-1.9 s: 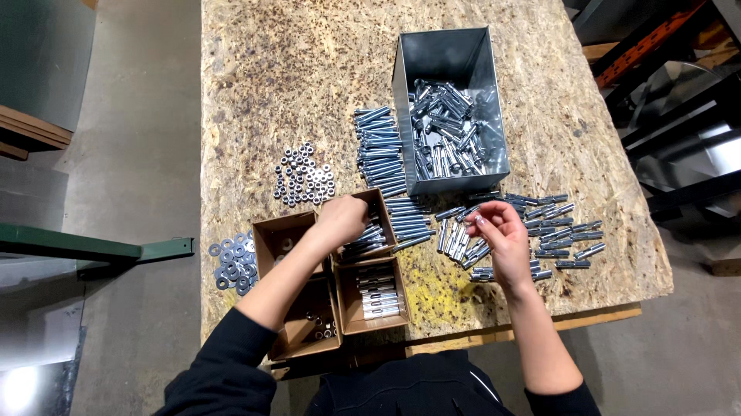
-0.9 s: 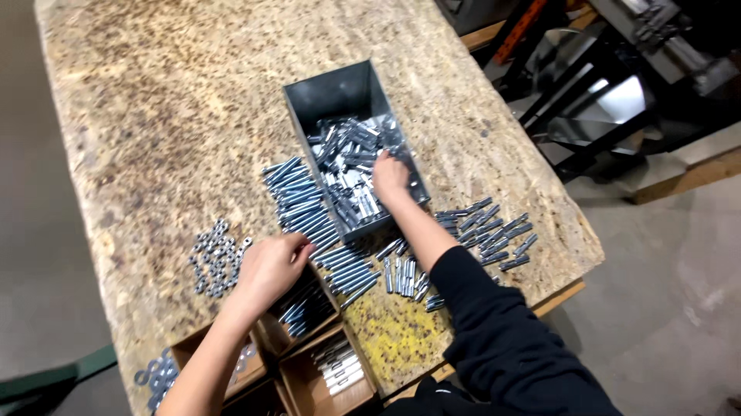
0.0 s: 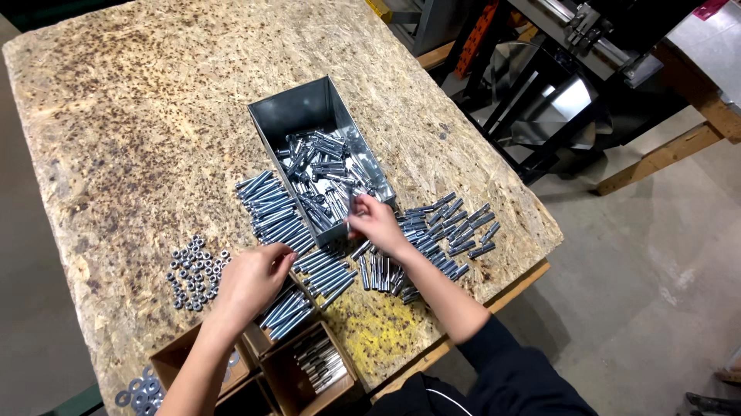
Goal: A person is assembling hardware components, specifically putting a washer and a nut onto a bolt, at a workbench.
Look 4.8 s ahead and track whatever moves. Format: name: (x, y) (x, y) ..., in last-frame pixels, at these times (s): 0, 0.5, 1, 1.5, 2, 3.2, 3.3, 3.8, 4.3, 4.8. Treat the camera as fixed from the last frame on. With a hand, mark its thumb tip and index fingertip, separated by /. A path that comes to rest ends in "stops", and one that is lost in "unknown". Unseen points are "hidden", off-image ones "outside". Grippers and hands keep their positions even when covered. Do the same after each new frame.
steel anchor bolt: (353, 208) (338, 321) (332, 360) (326, 415) outside outside outside outside (250, 408) (251, 407)
left hand: (292, 262)/(293, 259) (320, 326)/(320, 308) (303, 375)/(310, 398) outside outside outside outside outside (220, 405)/outside (216, 404)/outside
right hand: (350, 223)/(348, 205) (347, 322)/(327, 317) (343, 371)/(325, 365) (339, 407)/(319, 408) outside outside outside outside (260, 405)/(248, 399) (255, 412)/(247, 397)

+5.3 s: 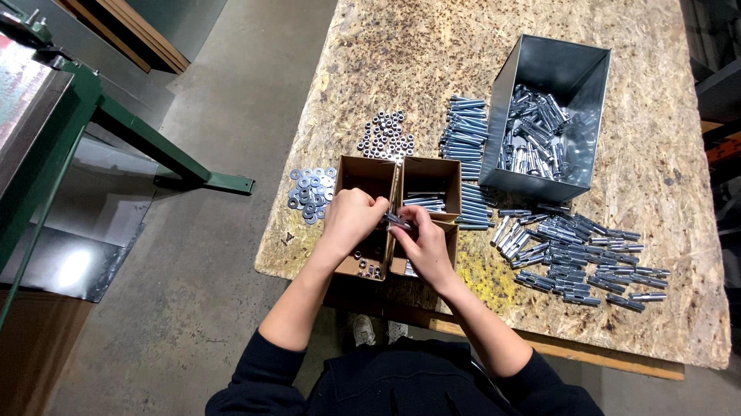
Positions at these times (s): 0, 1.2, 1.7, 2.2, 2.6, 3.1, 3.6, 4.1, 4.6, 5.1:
steel anchor bolt: (396, 220) (414, 229) (398, 216) (442, 211) (437, 215) (468, 232) (497, 240) (491, 242) (466, 199) hidden
left hand: (381, 200)/(376, 224) (371, 254)/(370, 237) (386, 214)/(389, 194) (373, 193)/(373, 191) (416, 203)/(415, 194) (411, 210)/(414, 200) (419, 250)/(420, 242) (435, 247)/(434, 243) (450, 213)/(451, 206) (416, 192)/(414, 192)
right hand: (394, 227)/(399, 211) (418, 240)/(417, 229) (401, 228)/(398, 217) (443, 220)/(442, 208) (435, 226)/(433, 213) (467, 246)/(464, 231) (495, 248)/(496, 234) (489, 254)/(487, 239) (458, 199)/(461, 188) (539, 196)/(543, 181)

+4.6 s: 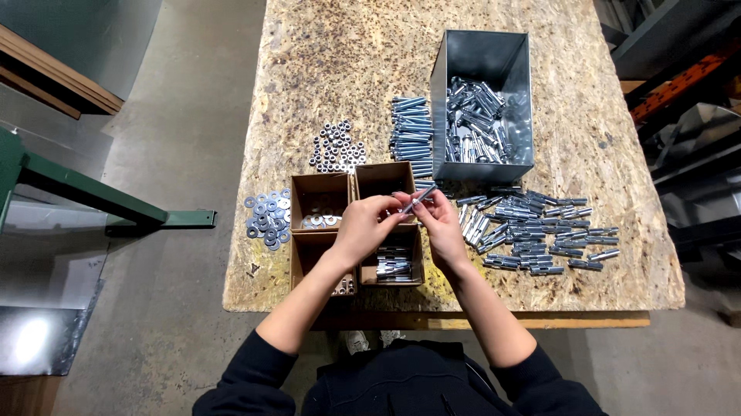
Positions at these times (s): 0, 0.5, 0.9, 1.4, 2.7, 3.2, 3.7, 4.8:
steel anchor bolt: hidden hidden hidden hidden (404, 202) (356, 233) (345, 233) (300, 235)
left hand: (406, 216)/(406, 209) (373, 199)/(372, 199) (396, 200)/(394, 200) (397, 160)/(395, 162) (399, 211)/(394, 191) (355, 246)/(340, 255) (346, 242)/(334, 257) (298, 245)/(303, 263)
right hand: (411, 202)/(411, 190) (486, 184)/(487, 169) (494, 171)/(495, 160) (468, 127)/(470, 116) (411, 202)/(402, 191) (369, 216)/(373, 232) (358, 218)/(352, 210) (303, 219)/(301, 216)

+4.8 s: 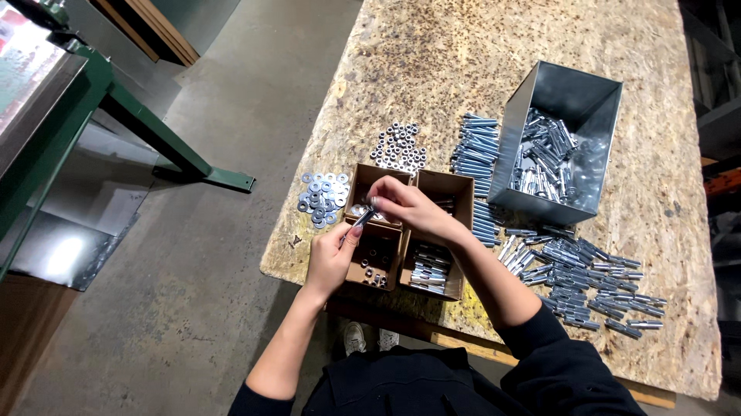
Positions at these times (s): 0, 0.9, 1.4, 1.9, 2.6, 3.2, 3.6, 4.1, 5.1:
steel anchor bolt: (362, 220) (365, 219) (361, 218) (360, 236) (326, 239) (308, 247) (308, 250) (309, 253) (312, 256)
left hand: (357, 228)/(356, 247) (361, 224)/(357, 240) (373, 227)/(363, 204) (370, 233)/(369, 231) (337, 242)/(333, 247) (320, 248)/(318, 253) (319, 251)/(316, 255) (320, 253)/(317, 259) (323, 256)/(321, 262)
right hand: (372, 205)/(369, 202) (379, 203)/(376, 205) (370, 216)/(366, 209) (385, 216)/(380, 208) (354, 264)/(360, 256) (356, 267)/(358, 266) (358, 266)/(358, 265) (364, 262)/(362, 259) (367, 270)/(370, 272)

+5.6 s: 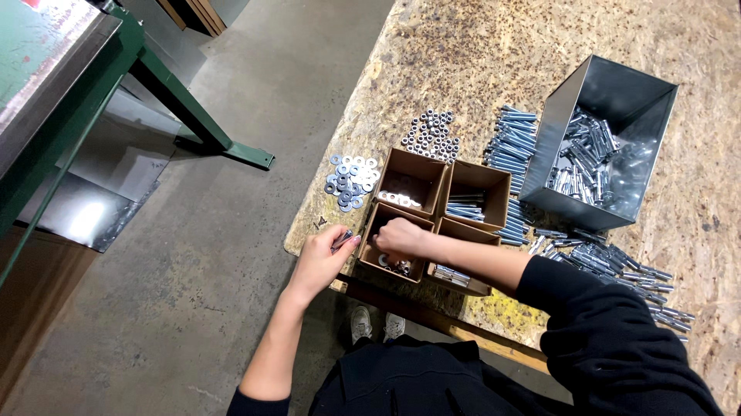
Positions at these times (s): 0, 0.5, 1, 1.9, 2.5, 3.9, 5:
steel anchor bolt: (342, 239) (340, 240) (341, 239) (341, 240) (352, 236) (355, 237) (505, 243)
left hand: (354, 240)/(350, 246) (352, 242)/(349, 248) (352, 243)/(348, 248) (352, 243)/(351, 246) (363, 239)/(361, 242) (367, 238)/(364, 242) (529, 211)/(535, 197)
right hand: (389, 256)/(389, 247) (384, 258)/(387, 257) (384, 244)/(388, 247) (383, 241)/(387, 248) (406, 227)/(405, 221) (390, 244)/(390, 244) (487, 261)/(487, 252)

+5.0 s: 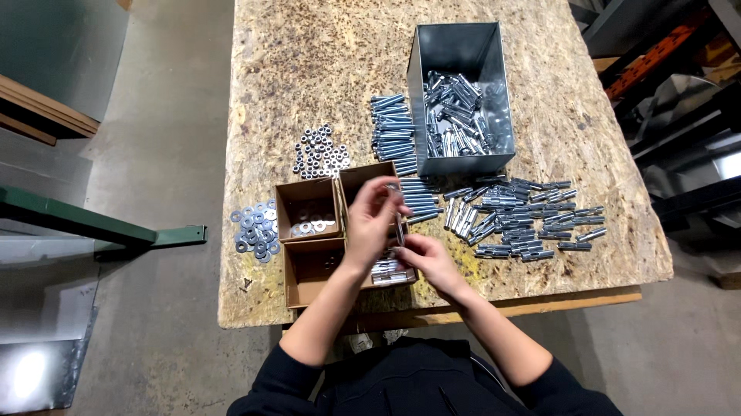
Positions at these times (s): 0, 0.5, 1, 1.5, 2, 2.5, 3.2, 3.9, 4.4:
steel anchor bolt: (399, 231) (461, 217) (444, 220) (377, 194) hidden hidden hidden hidden hidden
steel anchor bolt: hidden hidden hidden hidden hidden hidden hidden (431, 161) (365, 227)
left hand: (399, 198)/(399, 182) (381, 264)/(385, 260) (384, 251)/(388, 252) (386, 202)/(381, 194) (374, 197)/(376, 189) (371, 204)/(367, 207) (360, 172)/(358, 174) (396, 171)/(397, 158) (360, 222)/(349, 235)
right hand: (397, 252)/(395, 243) (472, 234)/(461, 229) (455, 235)/(445, 229) (391, 225)/(381, 216) (486, 215)/(477, 210) (488, 155)/(483, 151) (425, 104)/(421, 97) (453, 160)/(451, 156) (375, 232)/(361, 225)

